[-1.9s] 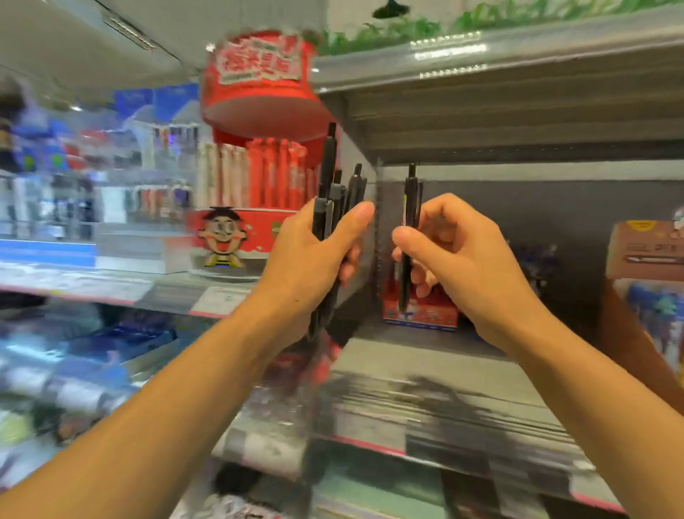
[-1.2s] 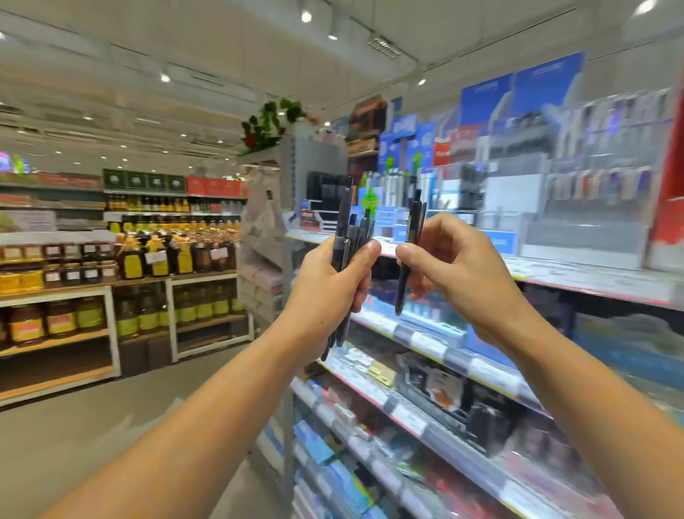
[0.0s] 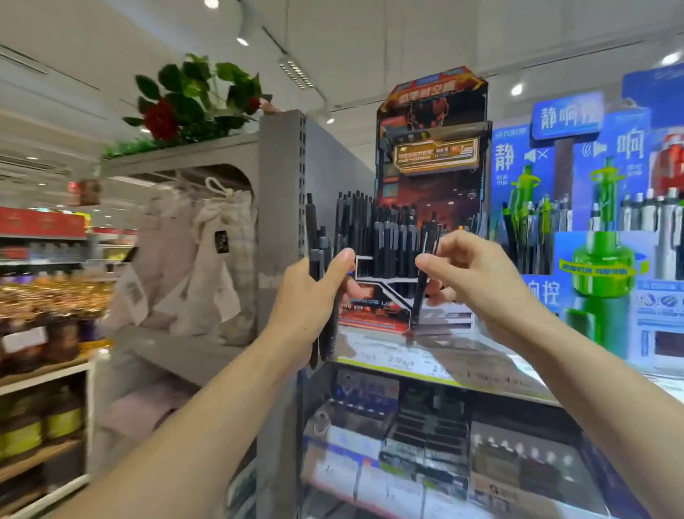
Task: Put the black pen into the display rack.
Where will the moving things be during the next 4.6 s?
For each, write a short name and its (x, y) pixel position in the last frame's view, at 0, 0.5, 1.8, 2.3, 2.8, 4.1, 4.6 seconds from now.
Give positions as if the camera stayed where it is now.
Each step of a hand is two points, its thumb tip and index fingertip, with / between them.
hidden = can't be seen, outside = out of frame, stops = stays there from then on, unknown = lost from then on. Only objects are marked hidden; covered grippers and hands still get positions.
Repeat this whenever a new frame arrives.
bunch of black pens: (321, 280) (334, 228) (333, 221) (342, 225) (344, 227) (346, 230) (349, 223)
black pen: (423, 273) (397, 226) (383, 245) hidden hidden hidden hidden
left hand: (348, 245)/(353, 273) (352, 206)/(362, 223) (354, 205)/(349, 225) (352, 208)/(359, 223) (366, 208)/(366, 214) (360, 207)/(371, 216) (358, 187)/(376, 198)
right hand: (416, 257)/(431, 259) (393, 213)/(405, 179) (370, 237)/(377, 218) (369, 238)/(385, 251) (370, 230)/(376, 230) (374, 228)/(386, 244) (363, 215)/(362, 224)

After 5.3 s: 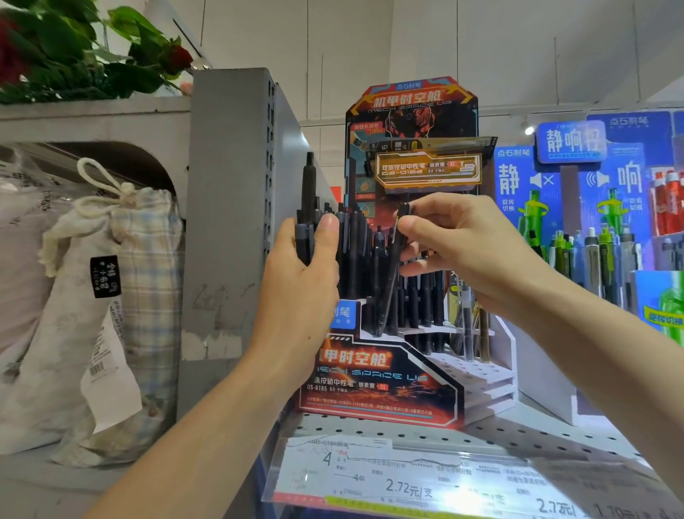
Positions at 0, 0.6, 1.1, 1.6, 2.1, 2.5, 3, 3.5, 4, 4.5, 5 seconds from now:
bunch of black pens: (308, 251) (323, 259) (348, 270) (312, 291) (334, 302) (348, 299) (395, 325) hidden hidden hidden hidden
black pen: (392, 268) (377, 282) hidden hidden hidden hidden hidden hidden hidden hidden hidden
black pen: hidden hidden (359, 238) (414, 263) (394, 284) (391, 285) hidden hidden hidden hidden hidden
black pen: hidden hidden hidden hidden hidden hidden (425, 264) (475, 262) (454, 298) (444, 301) (435, 310)
black pen with grey clip: hidden hidden hidden hidden hidden hidden hidden (383, 340) (398, 291) (404, 296) (403, 281)
left hand: (328, 213)/(328, 223) (344, 226)/(359, 237) (377, 235)/(396, 251) (333, 253)/(352, 282) (358, 252)/(380, 266) (372, 251)/(396, 262) (432, 256)/(454, 287) (421, 250)/(434, 283) (410, 235)/(415, 241) (414, 229)/(437, 227) (418, 225)/(440, 218)
right hand: (401, 223)/(394, 225) (373, 264)/(383, 248) (373, 230)/(371, 254) (435, 206)/(429, 220) (398, 244)/(403, 234) (392, 253)/(396, 235) (425, 217)/(419, 239) (479, 214)/(472, 224) (457, 251)/(449, 251) (445, 253)/(437, 252) (426, 271)/(423, 254)

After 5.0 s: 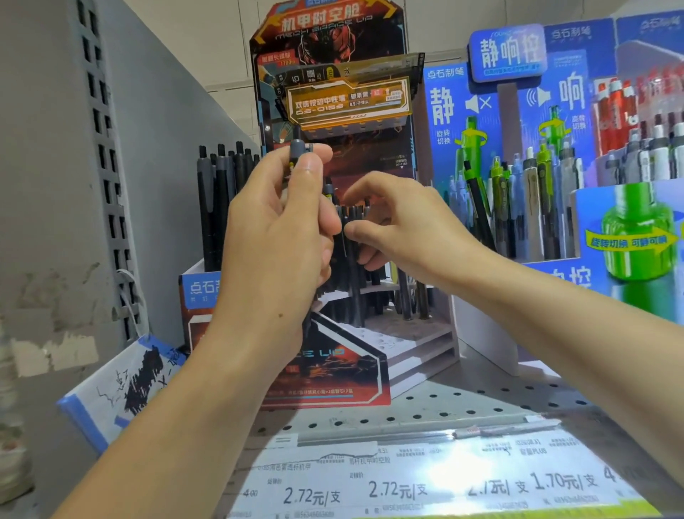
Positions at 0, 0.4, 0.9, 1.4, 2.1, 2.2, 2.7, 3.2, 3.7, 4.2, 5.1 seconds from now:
black pen with grey clip: (301, 235) (303, 234) (306, 232) (341, 228) (357, 256) (353, 253) (350, 255) (348, 267) (353, 268) (353, 271) (349, 264)
left hand: (307, 158)/(338, 147) (311, 154)/(340, 142) (312, 139)/(342, 127) (342, 157)/(373, 144) (427, 429)/(447, 403) (430, 425)/(448, 397) (432, 427)/(452, 399) (429, 427)/(452, 408) (426, 430)/(449, 416) (430, 429)/(444, 420) (423, 422)/(432, 420)
right hand: (348, 223)/(345, 203) (351, 224)/(347, 209) (367, 156)/(368, 157) (341, 197)/(341, 203) (355, 231)/(372, 238) (354, 230)/(369, 240) (350, 232)/(361, 237) (348, 253)/(363, 260) (351, 256)/(368, 266) (350, 256)/(367, 268) (347, 236)/(369, 257)

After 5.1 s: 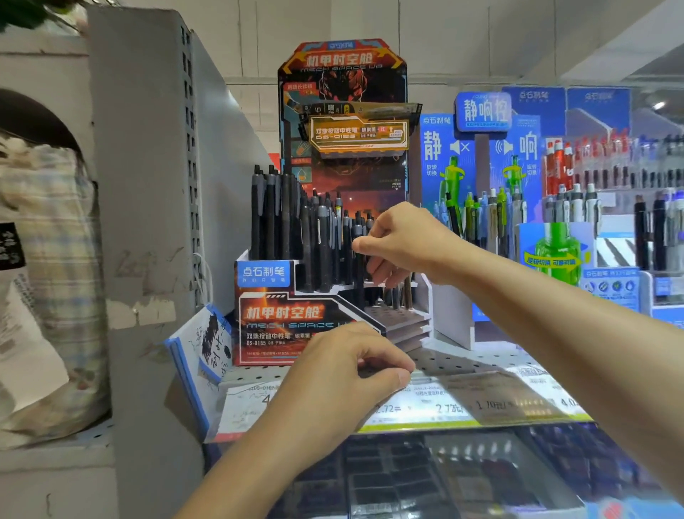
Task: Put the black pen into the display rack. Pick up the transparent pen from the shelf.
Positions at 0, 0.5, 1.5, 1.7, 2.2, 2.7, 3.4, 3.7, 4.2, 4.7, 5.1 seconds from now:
black pen with grey clip: (359, 262) (371, 269) hidden hidden hidden hidden hidden hidden hidden hidden hidden
left hand: (410, 369)/(417, 367) (474, 346)/(483, 350) outside outside outside outside outside outside outside outside outside
right hand: (357, 241)/(372, 259) (455, 233)/(454, 233) outside outside outside outside outside outside outside outside outside

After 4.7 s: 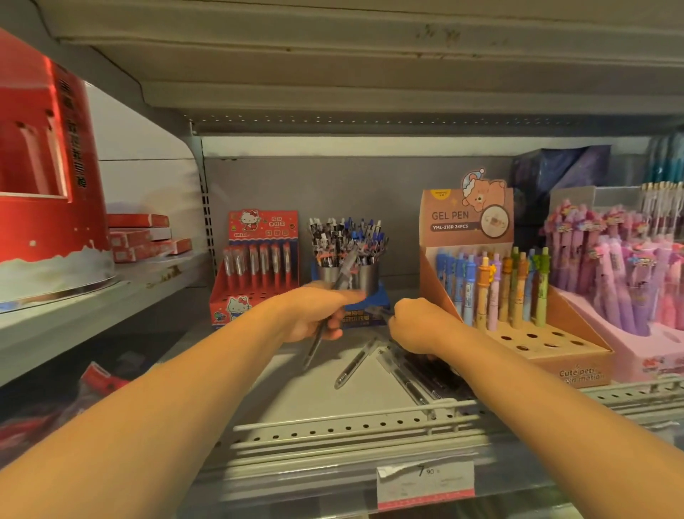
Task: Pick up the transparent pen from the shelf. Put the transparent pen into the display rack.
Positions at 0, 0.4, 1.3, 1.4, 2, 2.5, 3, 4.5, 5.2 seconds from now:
bunch of transparent pens: (331, 305) (350, 328) (327, 273) (319, 271) (331, 284) (331, 285) (336, 287) (228, 248) hidden
transparent pen: hidden hidden hidden hidden hidden (406, 361) (408, 356) (353, 261) hidden
left hand: (363, 300)/(351, 305) (370, 360)/(345, 345) (363, 255)/(358, 268) (357, 253)/(351, 270) (340, 262)/(341, 278) (348, 275)/(351, 276) (350, 276)/(354, 276) (247, 210)/(254, 237) unknown
right hand: (396, 322)/(400, 332) (408, 326)/(408, 338) (360, 269)/(347, 280) (354, 272)/(342, 290) (378, 350)/(413, 348) (378, 363)/(400, 360) (398, 345)/(406, 348) (329, 219)/(307, 243) unknown

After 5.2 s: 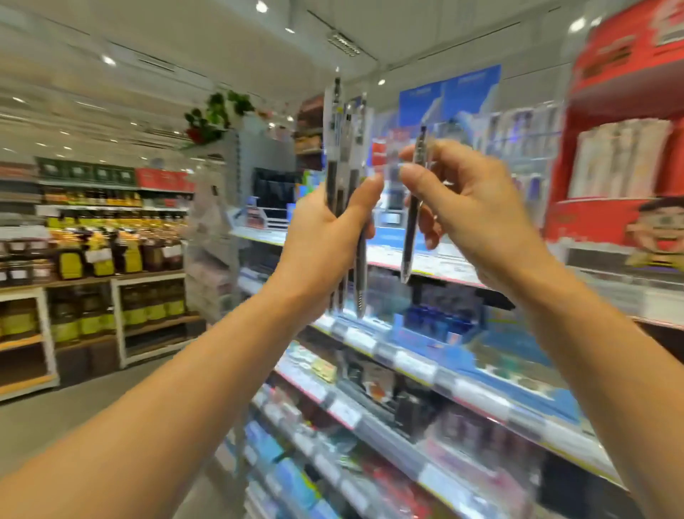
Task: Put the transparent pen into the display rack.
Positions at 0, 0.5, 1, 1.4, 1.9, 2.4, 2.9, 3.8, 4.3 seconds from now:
bunch of transparent pens: (344, 198) (197, 219) (185, 206) (180, 203) (229, 197) (257, 181) (262, 181) (266, 189) (265, 190)
transparent pen: (414, 203) (244, 222) (219, 213) (220, 201) (258, 194) (288, 188) (294, 198) stops
left hand: (377, 177)/(371, 219) (210, 203)/(215, 222) (194, 196)/(199, 211) (187, 195)/(191, 208) (233, 188)/(238, 202) (259, 172)/(266, 182) (262, 172)/(271, 178) (265, 180)/(274, 190) (264, 181)/(273, 191)
right hand: (405, 170)/(401, 171) (230, 194)/(237, 203) (212, 197)/(217, 197) (217, 187)/(222, 189) (254, 180)/(259, 173) (284, 173)/(289, 170) (291, 182)/(295, 182) stops

